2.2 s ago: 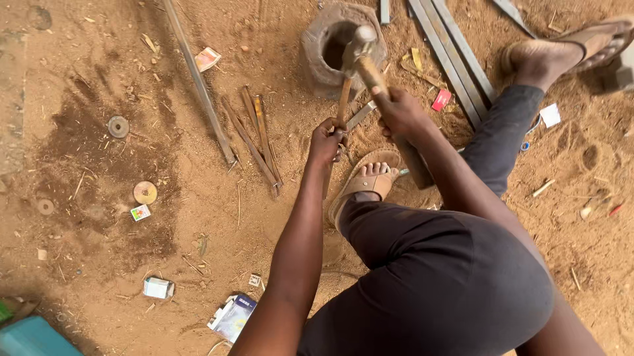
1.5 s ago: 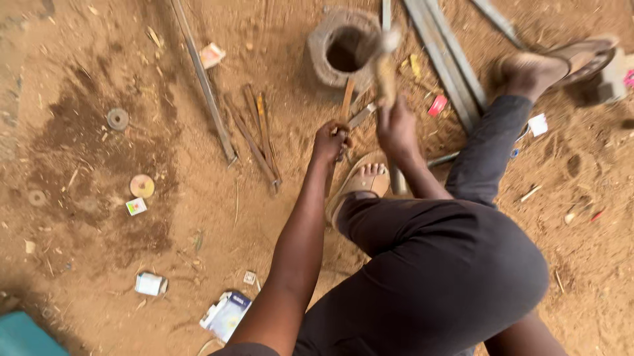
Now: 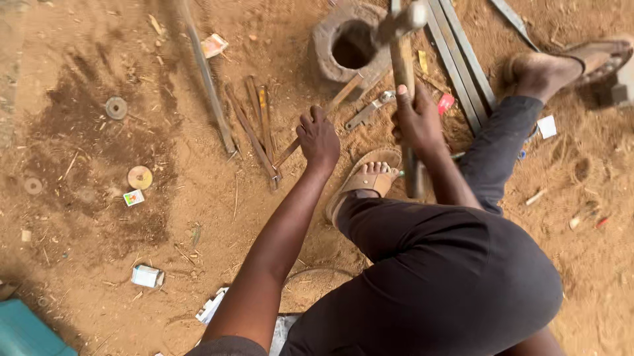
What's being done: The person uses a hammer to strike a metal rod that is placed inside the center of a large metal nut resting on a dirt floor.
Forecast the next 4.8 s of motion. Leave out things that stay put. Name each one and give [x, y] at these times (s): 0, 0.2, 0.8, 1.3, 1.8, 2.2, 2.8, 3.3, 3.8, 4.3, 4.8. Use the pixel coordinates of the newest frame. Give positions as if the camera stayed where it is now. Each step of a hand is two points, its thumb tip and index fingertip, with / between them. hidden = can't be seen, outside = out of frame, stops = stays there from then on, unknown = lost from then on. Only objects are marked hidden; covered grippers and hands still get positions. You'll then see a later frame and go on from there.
wooden-handled hammer: [406, 97] [388, 114] [388, 92] [391, 97] [398, 110] [417, 156] [416, 154] [414, 151] [414, 151] [421, 124] [387, 45]
rusty flat metal strip: [317, 121] [316, 121] [324, 132] [321, 132] [321, 131] [351, 70] [349, 42] [354, 27] [350, 26] [350, 55] [354, 61]
left hand: [324, 126]/[319, 126] [324, 134]/[323, 135] [331, 138]/[330, 137] [328, 141]/[327, 141] [327, 142]/[326, 139] [351, 88]/[346, 76] [343, 34]/[368, 33] [340, 22]/[358, 43] [337, 22]/[357, 43] [349, 88]/[355, 105] [352, 92]/[353, 105]
right hand: [398, 95]/[400, 97] [388, 102]/[395, 101] [382, 73]/[387, 88] [385, 90]/[388, 101] [393, 108]/[395, 115] [411, 155]/[412, 163] [411, 154]/[415, 161] [409, 152]/[417, 156] [410, 153]/[420, 155] [414, 126]/[413, 129] [377, 42]/[385, 34]

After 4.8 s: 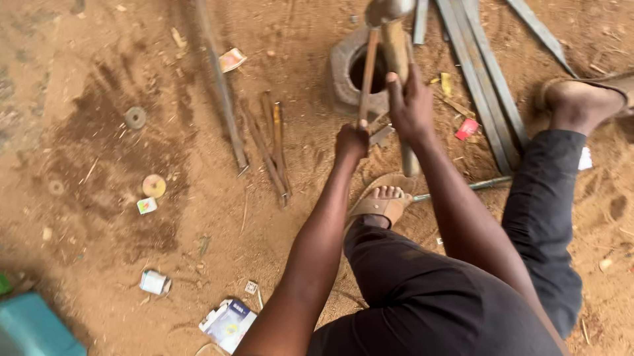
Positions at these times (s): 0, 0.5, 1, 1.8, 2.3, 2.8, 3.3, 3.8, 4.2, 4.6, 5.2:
wooden-handled hammer: [399, 81] [413, 148] [404, 100] [415, 142] [411, 146] [412, 149] [416, 126] [392, 107] [406, 92] [414, 93] [388, 102]
rusty flat metal strip: [366, 91] [361, 99] [358, 99] [370, 92] [380, 76] [386, 67] [365, 71] [353, 91] [359, 86] [357, 96] [349, 94]
left hand: [363, 122]/[363, 135] [361, 132]/[356, 134] [352, 128]/[351, 133] [363, 120]/[368, 131] [374, 83]/[389, 92] [375, 66]/[390, 89] [344, 113]/[342, 119] [340, 113]/[342, 119] [339, 119]/[340, 130] [336, 128]/[333, 126] [340, 114]/[342, 128]
right hand: [388, 79]/[398, 70] [408, 138]/[408, 143] [394, 92]/[400, 98] [406, 130]/[413, 137] [403, 139]/[412, 143] [404, 141]/[409, 149] [410, 131]/[410, 132] [384, 112]/[389, 116] [396, 93]/[399, 95] [410, 84]/[405, 98] [381, 108]/[387, 100]

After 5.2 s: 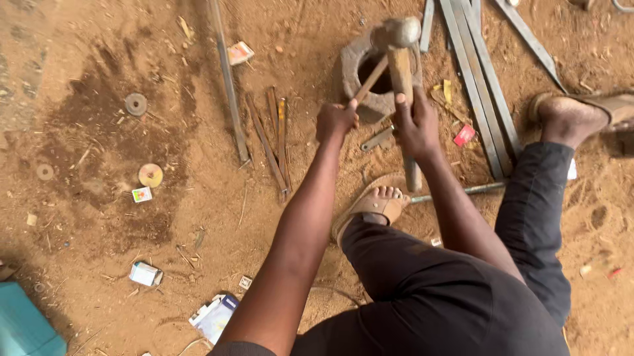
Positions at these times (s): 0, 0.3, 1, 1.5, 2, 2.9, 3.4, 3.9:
wooden-handled hammer: [404, 101] [408, 135] [441, 189] [423, 171] [434, 193] stops
rusty flat metal strip: [365, 89] [388, 76] hidden hidden hidden hidden hidden hidden
bunch of rusty metal strips: [273, 140] [273, 140] [265, 133] [259, 127] [260, 128] [301, 137] [271, 154] [294, 143]
left hand: [354, 108]/[353, 122] [362, 115]/[360, 122] [356, 144]/[349, 144] [282, 160]/[268, 162] [281, 157]/[272, 160] [309, 162]/[297, 156] [320, 158]/[312, 156] [310, 170]/[306, 171]
right hand: [400, 106]/[405, 99] [400, 129]/[404, 126] [429, 199]/[439, 189] [396, 209]/[406, 190] [409, 210]/[419, 191] outside outside unknown

